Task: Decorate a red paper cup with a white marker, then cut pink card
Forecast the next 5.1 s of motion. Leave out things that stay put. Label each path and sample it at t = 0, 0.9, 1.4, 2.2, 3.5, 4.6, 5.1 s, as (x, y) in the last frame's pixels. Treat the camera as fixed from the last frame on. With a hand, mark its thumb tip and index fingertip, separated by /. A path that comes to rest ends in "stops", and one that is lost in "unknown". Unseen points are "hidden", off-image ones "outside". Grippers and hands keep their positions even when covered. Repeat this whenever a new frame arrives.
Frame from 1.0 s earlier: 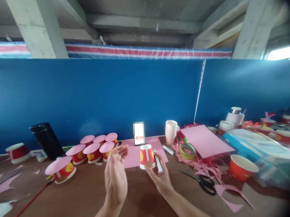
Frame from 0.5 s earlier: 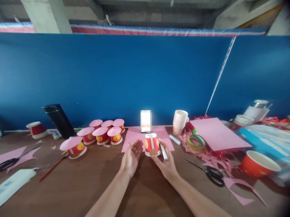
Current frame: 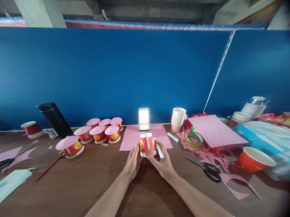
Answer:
red paper cup with yellow emblems and a cut-out slot: (147, 145) (142, 148) (144, 150) (146, 151) stops
left hand: (139, 145)/(144, 140) (136, 145)/(141, 142) (138, 145)/(144, 145) (140, 147)/(145, 146) stops
right hand: (150, 156)/(155, 141) (160, 153)/(157, 148) (160, 154)/(157, 149) (159, 154)/(155, 148) (159, 154)/(156, 150) (159, 154)/(155, 151) (159, 154)/(155, 152)

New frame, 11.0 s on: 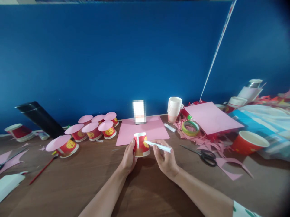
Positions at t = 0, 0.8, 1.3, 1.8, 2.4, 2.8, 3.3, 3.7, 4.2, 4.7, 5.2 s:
red paper cup with yellow emblems and a cut-out slot: (141, 145) (142, 145) (141, 145) (141, 145) (141, 144) (139, 143) (137, 140) (139, 137) (140, 137) (138, 139) (141, 140)
right hand: (155, 146)/(151, 145) (155, 146)/(151, 143) (155, 146)/(151, 145) (154, 148)/(151, 146) (156, 146)/(152, 145) (156, 145)/(153, 138) (152, 147)/(146, 142) (154, 145)/(150, 138) stops

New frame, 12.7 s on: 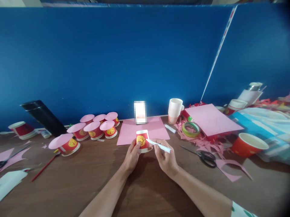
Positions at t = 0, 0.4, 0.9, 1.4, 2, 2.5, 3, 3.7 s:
red paper cup with yellow emblems and a cut-out slot: (143, 141) (143, 142) (144, 142) (143, 141) (143, 141) (143, 141) (140, 139) (137, 138)
left hand: (140, 142)/(143, 138) (139, 142)/(143, 138) (140, 142)/(143, 138) (140, 142)/(143, 138) (140, 142)/(142, 139) (139, 141)/(143, 138) (134, 140)/(140, 137) (129, 138)/(139, 135)
right hand: (157, 145)/(151, 142) (157, 144)/(153, 141) (156, 145)/(151, 141) (156, 146)/(151, 144) (155, 147)/(150, 147) (157, 145)/(152, 143) (159, 143)/(155, 137) (152, 149)/(148, 140)

